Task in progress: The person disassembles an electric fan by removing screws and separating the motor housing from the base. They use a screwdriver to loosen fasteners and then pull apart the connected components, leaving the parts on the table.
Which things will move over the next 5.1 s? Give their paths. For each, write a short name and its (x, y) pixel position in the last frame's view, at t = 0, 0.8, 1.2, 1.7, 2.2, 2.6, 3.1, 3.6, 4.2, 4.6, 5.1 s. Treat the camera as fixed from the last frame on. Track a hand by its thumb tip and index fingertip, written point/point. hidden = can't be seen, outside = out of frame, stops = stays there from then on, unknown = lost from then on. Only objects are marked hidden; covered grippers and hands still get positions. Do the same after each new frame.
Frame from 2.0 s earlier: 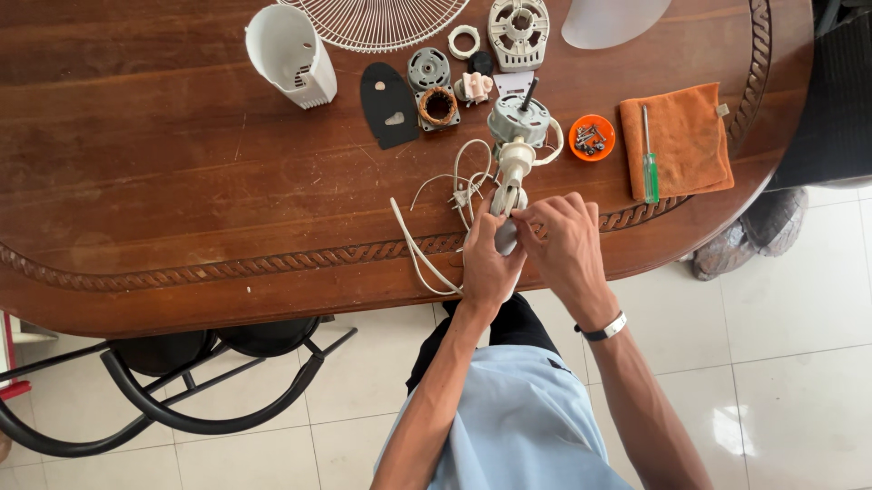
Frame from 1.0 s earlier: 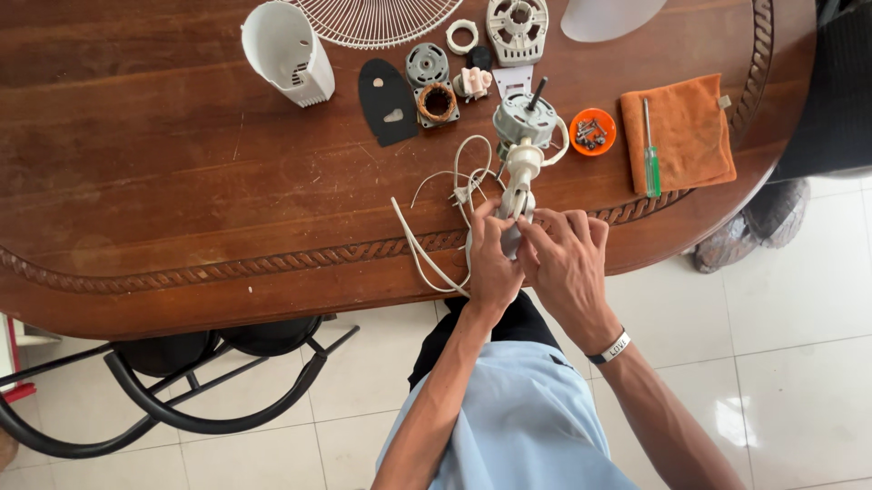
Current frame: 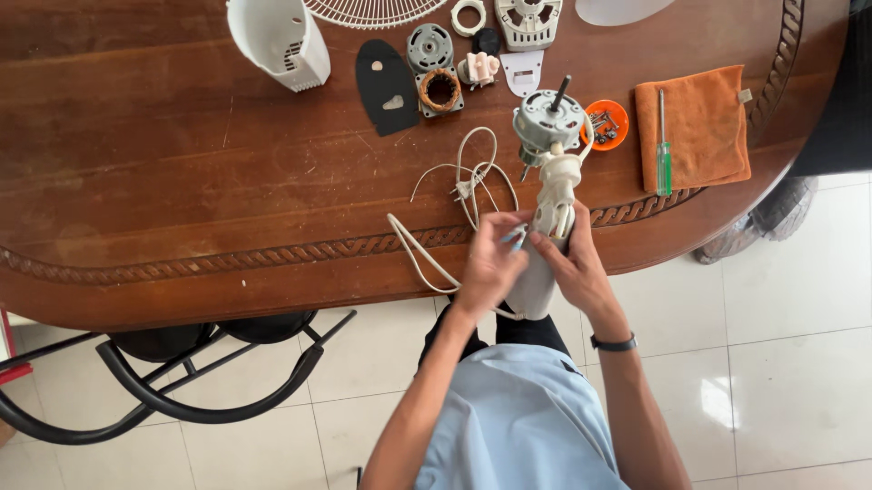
white fan stand with motor: (550, 222) (605, 207) (621, 211) (643, 225) (630, 221) (623, 225) (624, 221) (618, 221) (608, 210) (603, 211) (599, 214)
small metal nut: hidden hidden (470, 177) (655, 194) (639, 194) (638, 200) (636, 205) hidden hidden hidden hidden
left hand: (526, 254)/(520, 221) (468, 181)/(467, 173) (472, 176)/(469, 174) (657, 203)/(648, 184) (642, 202)/(630, 185) (644, 209)/(630, 192) (637, 214)/(624, 190) (628, 207)/(608, 176) (607, 196)/(591, 160) (612, 202)/(593, 164) (596, 203)/(587, 163)
right hand: (536, 235)/(554, 201) (589, 215)/(610, 184) (615, 217)/(629, 177) (666, 223)/(641, 188) (654, 225)/(620, 190) (649, 230)/(617, 191) (643, 229)/(616, 187) (635, 232)/(616, 177) (605, 220)/(615, 180) (600, 224)/(608, 185) (597, 221)/(604, 186)

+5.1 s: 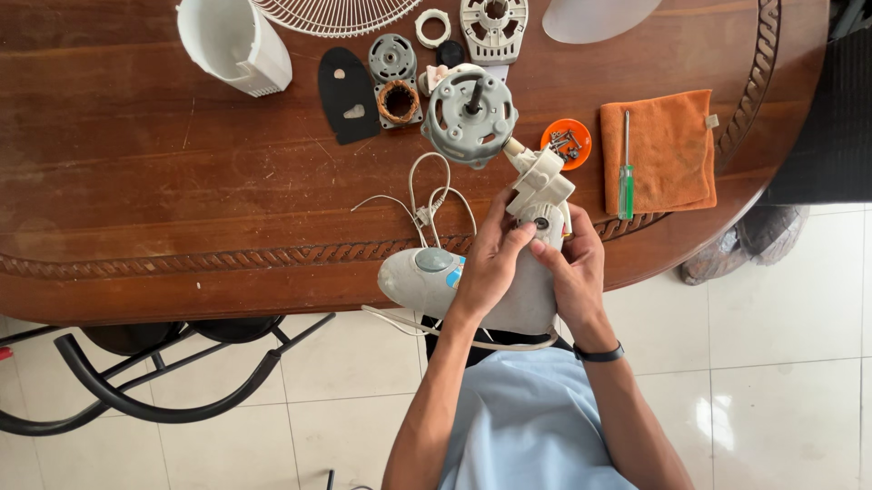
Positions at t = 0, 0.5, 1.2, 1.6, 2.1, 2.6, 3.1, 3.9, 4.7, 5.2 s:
white fan stand with motor: (537, 235) (528, 232) (522, 229) (506, 223) (482, 221) (436, 229) (396, 239) (387, 250) (399, 243) (408, 238)
green-handled screwdriver: (625, 173) (625, 173) (625, 173) (625, 173) (615, 173) (597, 234) (527, 246) (519, 260) (511, 248) (511, 241)
left hand: (529, 225)/(527, 183) (524, 225)/(511, 174) (519, 217)/(514, 176) (498, 217)/(509, 180) (465, 203)/(498, 200) (415, 209)/(462, 183) (373, 221)/(427, 193) (362, 235)/(417, 207) (379, 228)/(418, 217) (388, 224)/(427, 224)
right hand: (534, 243)/(546, 207) (523, 238)/(537, 208) (520, 236)/(535, 204) (593, 199)/(592, 199) (601, 196)/(619, 198) (630, 250)/(626, 231) (568, 262)/(559, 240) (553, 278)/(558, 254) (547, 251)/(552, 240) (550, 227)/(545, 241)

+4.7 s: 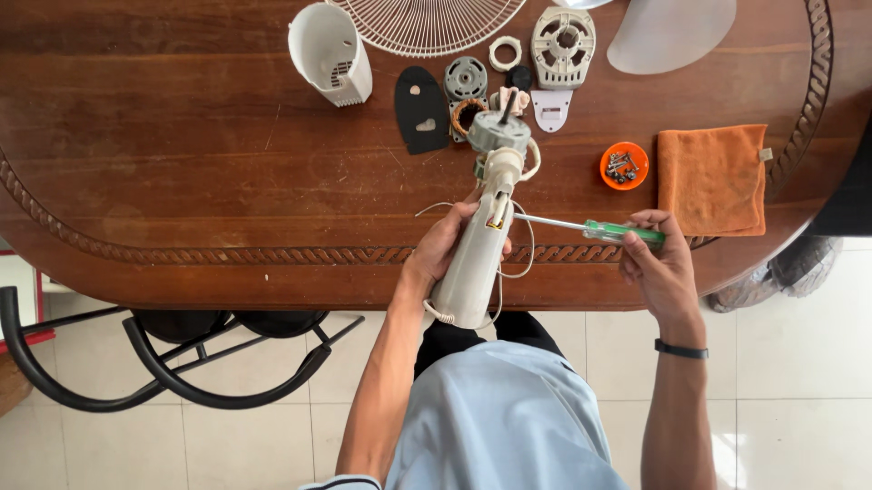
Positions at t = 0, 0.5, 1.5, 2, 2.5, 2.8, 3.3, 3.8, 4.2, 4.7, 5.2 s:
white fan stand with motor: (490, 218) (496, 215) (494, 214) (493, 209) (494, 219) (499, 223) (500, 221) (505, 223) (508, 222) (501, 215) (530, 206)
green-handled screwdriver: (594, 229) (587, 228) (583, 230) (577, 233) (576, 237) (578, 245) (573, 243) (568, 244) (562, 243) (575, 241) (665, 201)
left hand: (476, 201)/(507, 197) (481, 200)/(512, 205) (479, 196)/(506, 204) (482, 194)/(507, 185) (512, 235)/(506, 177) (524, 246)/(520, 184) (524, 245)/(518, 180) (533, 244)/(513, 182) (533, 238)/(515, 179) (531, 227)/(517, 191) (556, 212)/(539, 182)
right hand: (630, 232)/(633, 222) (626, 215)/(618, 229) (618, 223)/(618, 225) (610, 241)/(616, 229) (608, 244)/(604, 240) (616, 241)/(599, 249) (607, 246)/(600, 242) (595, 236)/(583, 247) (584, 231)/(570, 250) (608, 238)/(590, 247) (673, 232)/(664, 226)

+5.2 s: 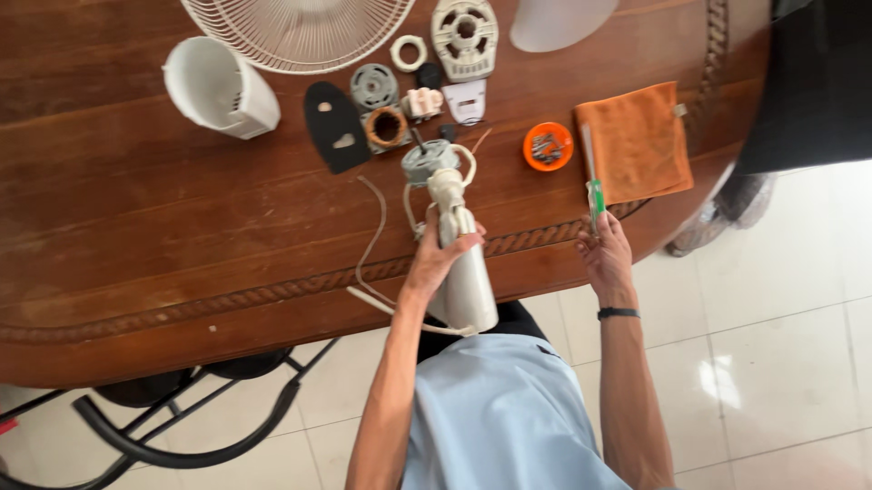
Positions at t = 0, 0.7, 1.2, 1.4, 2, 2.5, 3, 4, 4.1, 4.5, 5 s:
white fan stand with motor: (456, 234) (501, 226) (524, 226) (519, 227) (449, 259) (428, 283) (421, 290) (350, 277) (346, 276) (351, 273) (375, 256)
green-handled screwdriver: (594, 188) (611, 149) (609, 167) stops
white power cord with plug: (414, 225) (414, 225) (414, 225) (414, 225) (414, 225) (414, 225) (414, 225) (436, 239) (439, 250) (528, 251) (563, 252)
left hand: (480, 240)/(463, 204) (532, 234)/(501, 198) (562, 238)/(521, 198) (546, 236)/(514, 196) (469, 273)/(449, 232) (431, 288)/(432, 255) (418, 288)/(429, 265) (372, 287)/(354, 248) (368, 283)/(349, 244) (372, 281)/(350, 243) (401, 262)/(365, 227)
right hand: (607, 217)/(600, 211) (608, 174)/(626, 168) (500, 164)/(527, 108) (486, 165)/(516, 103) (486, 209)/(493, 163) (478, 244)/(484, 210) (472, 264)/(482, 226) (444, 261)/(436, 228) (453, 268)/(442, 237) (524, 271)/(532, 238) (491, 285)/(501, 263)

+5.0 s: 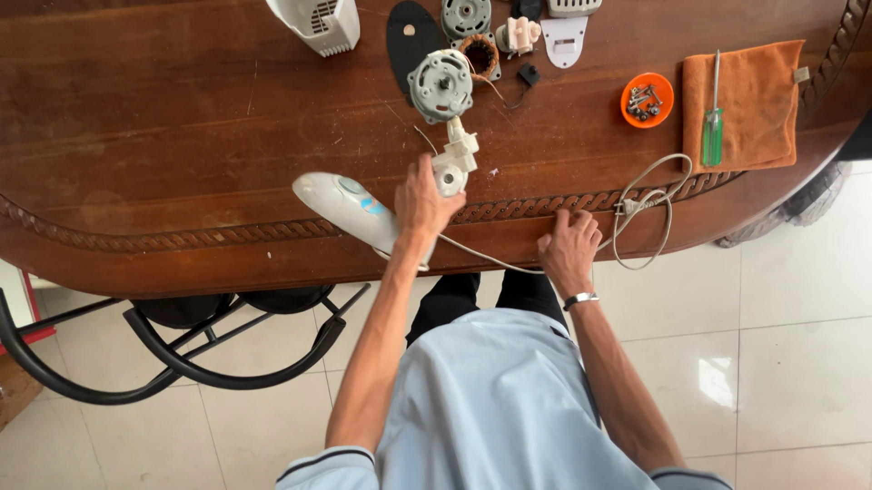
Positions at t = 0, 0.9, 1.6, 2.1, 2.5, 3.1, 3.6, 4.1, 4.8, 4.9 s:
white fan stand with motor: (436, 188) (469, 196) (472, 201) (477, 204) (476, 206) (464, 209) (469, 208) (472, 207) (474, 200) (474, 200)
left hand: (462, 199)/(429, 155) (466, 191)/(482, 172) (468, 213)/(482, 180) (495, 226)/(495, 191) (495, 228)/(485, 175) (473, 229)/(467, 186) (475, 231)/(469, 187) (473, 231)/(471, 188) (479, 226)/(471, 186) (478, 225)/(472, 186)
right hand: (547, 238)/(562, 216) (547, 151)/(572, 158) (559, 182)/(559, 164) (559, 174)/(559, 170) (549, 169)/(554, 171) (560, 175)/(559, 162) (510, 232)/(505, 194) (495, 225)/(493, 190) (491, 219)/(494, 178) (492, 218)/(493, 178)

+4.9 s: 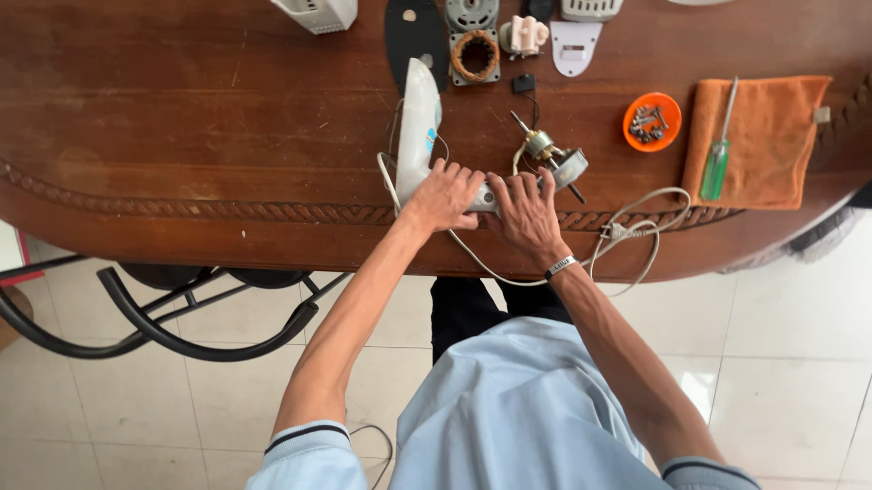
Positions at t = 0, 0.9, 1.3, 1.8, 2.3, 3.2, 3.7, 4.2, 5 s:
white fan stand with motor: (470, 193) (469, 191) (469, 188) (471, 188) (472, 190) (470, 190) (463, 187) (466, 181) (467, 176)
left hand: (472, 219)/(470, 178) (463, 220)/(475, 175) (466, 218)/(479, 175) (470, 219)/(480, 175) (471, 218)/(483, 171) (475, 217)/(481, 167) (553, 218)/(553, 165) (551, 203)/(557, 174) (557, 195)/(554, 137)
right hand: (485, 216)/(492, 174) (490, 213)/(501, 168) (487, 206)/(505, 168) (488, 209)/(507, 166) (512, 220)/(519, 176) (513, 216)/(528, 178) (597, 183)/(590, 184) (562, 207)/(552, 204) (580, 221)/(573, 223)

